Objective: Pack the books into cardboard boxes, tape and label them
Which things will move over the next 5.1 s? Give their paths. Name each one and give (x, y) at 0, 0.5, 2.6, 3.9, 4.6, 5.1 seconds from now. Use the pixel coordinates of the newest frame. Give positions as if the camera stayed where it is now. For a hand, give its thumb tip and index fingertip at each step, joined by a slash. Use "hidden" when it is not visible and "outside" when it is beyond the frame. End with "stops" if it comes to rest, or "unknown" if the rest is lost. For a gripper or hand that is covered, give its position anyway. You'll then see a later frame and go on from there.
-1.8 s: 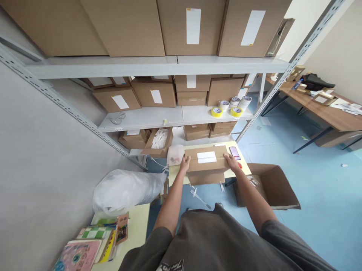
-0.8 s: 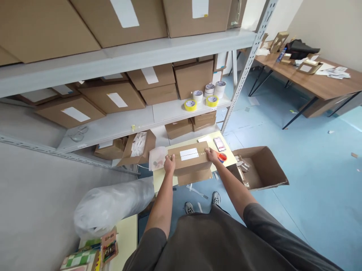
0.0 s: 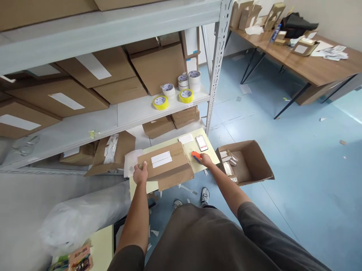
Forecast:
brown cardboard box with white label: (165, 165) (166, 165) (158, 175) (164, 171) (166, 165) (166, 165)
orange and blue tape dispenser: (197, 157) (200, 155) (151, 162) (158, 161) (195, 147) (192, 150)
left hand: (145, 162)/(140, 165) (145, 163)/(141, 166) (138, 163)/(142, 165) (141, 167)/(141, 169) (146, 161)/(148, 162) (145, 162)/(147, 162)
right hand: (198, 159)/(199, 158) (199, 160)/(200, 157) (151, 165)/(163, 161) (155, 164)/(166, 159) (191, 151)/(200, 147) (189, 155)/(194, 148)

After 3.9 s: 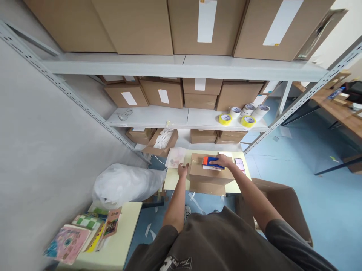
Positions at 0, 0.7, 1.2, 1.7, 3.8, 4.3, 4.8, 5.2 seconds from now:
brown cardboard box with white label: (209, 173) (212, 169) (212, 169) (212, 169) hidden (211, 156) stops
orange and blue tape dispenser: (212, 162) (245, 165) (237, 166) (237, 176) (238, 181) stops
right hand: (209, 163)/(216, 163) (241, 166)/(249, 166) (234, 169)/(239, 165) (236, 180)/(236, 179) unknown

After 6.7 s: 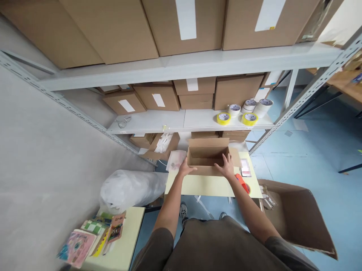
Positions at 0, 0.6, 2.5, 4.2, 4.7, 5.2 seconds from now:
pale pink book: (176, 160) (167, 160) (158, 161) (201, 158) (205, 164) (205, 164)
left hand: (198, 169)/(188, 156) (174, 157)/(174, 154) (156, 168)/(157, 162) (203, 160)/(202, 158) (188, 158)/(188, 153) (199, 175)/(197, 163)
right hand: (214, 164)/(221, 153) (174, 154)/(179, 147) (169, 162)/(173, 162) (213, 144)/(211, 139) (225, 155)/(228, 146) (238, 162)/(239, 158)

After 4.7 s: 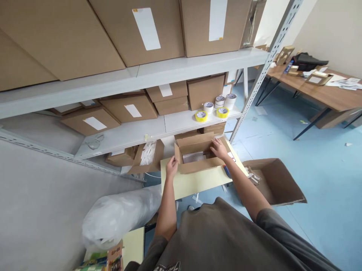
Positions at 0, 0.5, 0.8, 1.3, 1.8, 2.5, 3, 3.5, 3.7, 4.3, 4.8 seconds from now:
brown cardboard box with white label: (197, 154) (201, 154) (192, 157) (190, 159) (189, 161) (190, 160) (194, 159) (196, 161) (196, 164) stops
orange and blue tape dispenser: (228, 171) (228, 171) (228, 171) (228, 171) (228, 171) (229, 166) (229, 169) (203, 147) (196, 156) (197, 158) (198, 154)
left hand: (178, 160)/(177, 157) (193, 174)/(188, 163) (186, 171)/(181, 170) (182, 160)/(171, 149) (177, 158)/(174, 155) (177, 157)/(170, 158) (180, 158)/(174, 159) (181, 158)/(175, 159) (182, 158)/(176, 158) (188, 155)/(189, 155) (192, 156)/(192, 156)
right hand: (211, 149)/(212, 140) (223, 151)/(224, 148) (210, 162)/(208, 156) (205, 158)/(212, 151) (205, 159)/(207, 153) (226, 159)/(227, 154) (227, 172)/(227, 172) (205, 151)/(207, 147) (195, 157)/(198, 155) (197, 161)/(202, 160) (201, 159)/(202, 156)

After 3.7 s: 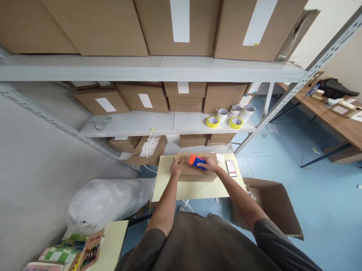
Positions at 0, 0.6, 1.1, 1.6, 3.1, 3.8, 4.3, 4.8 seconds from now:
left hand: (182, 159)/(176, 158) (189, 159)/(191, 159) (195, 162)/(195, 162) (192, 151)/(192, 151) (179, 157)/(177, 160) (168, 161)/(166, 161) (178, 163)/(175, 164) (183, 159)/(181, 161)
right hand: (197, 163)/(200, 161) (198, 168)/(203, 167) (203, 167)/(204, 164) (203, 160)/(203, 157) (194, 154)/(203, 158) (189, 157)/(198, 159) (188, 159)/(197, 160) (195, 159)/(204, 159)

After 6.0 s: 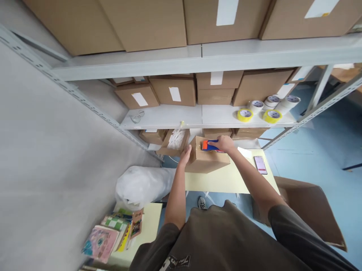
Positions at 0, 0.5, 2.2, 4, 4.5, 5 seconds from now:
right hand: (209, 142)/(218, 145) (204, 149)/(214, 146) (205, 147)/(213, 149) (213, 140)/(221, 144) (204, 144)/(210, 146) (209, 144)/(215, 146)

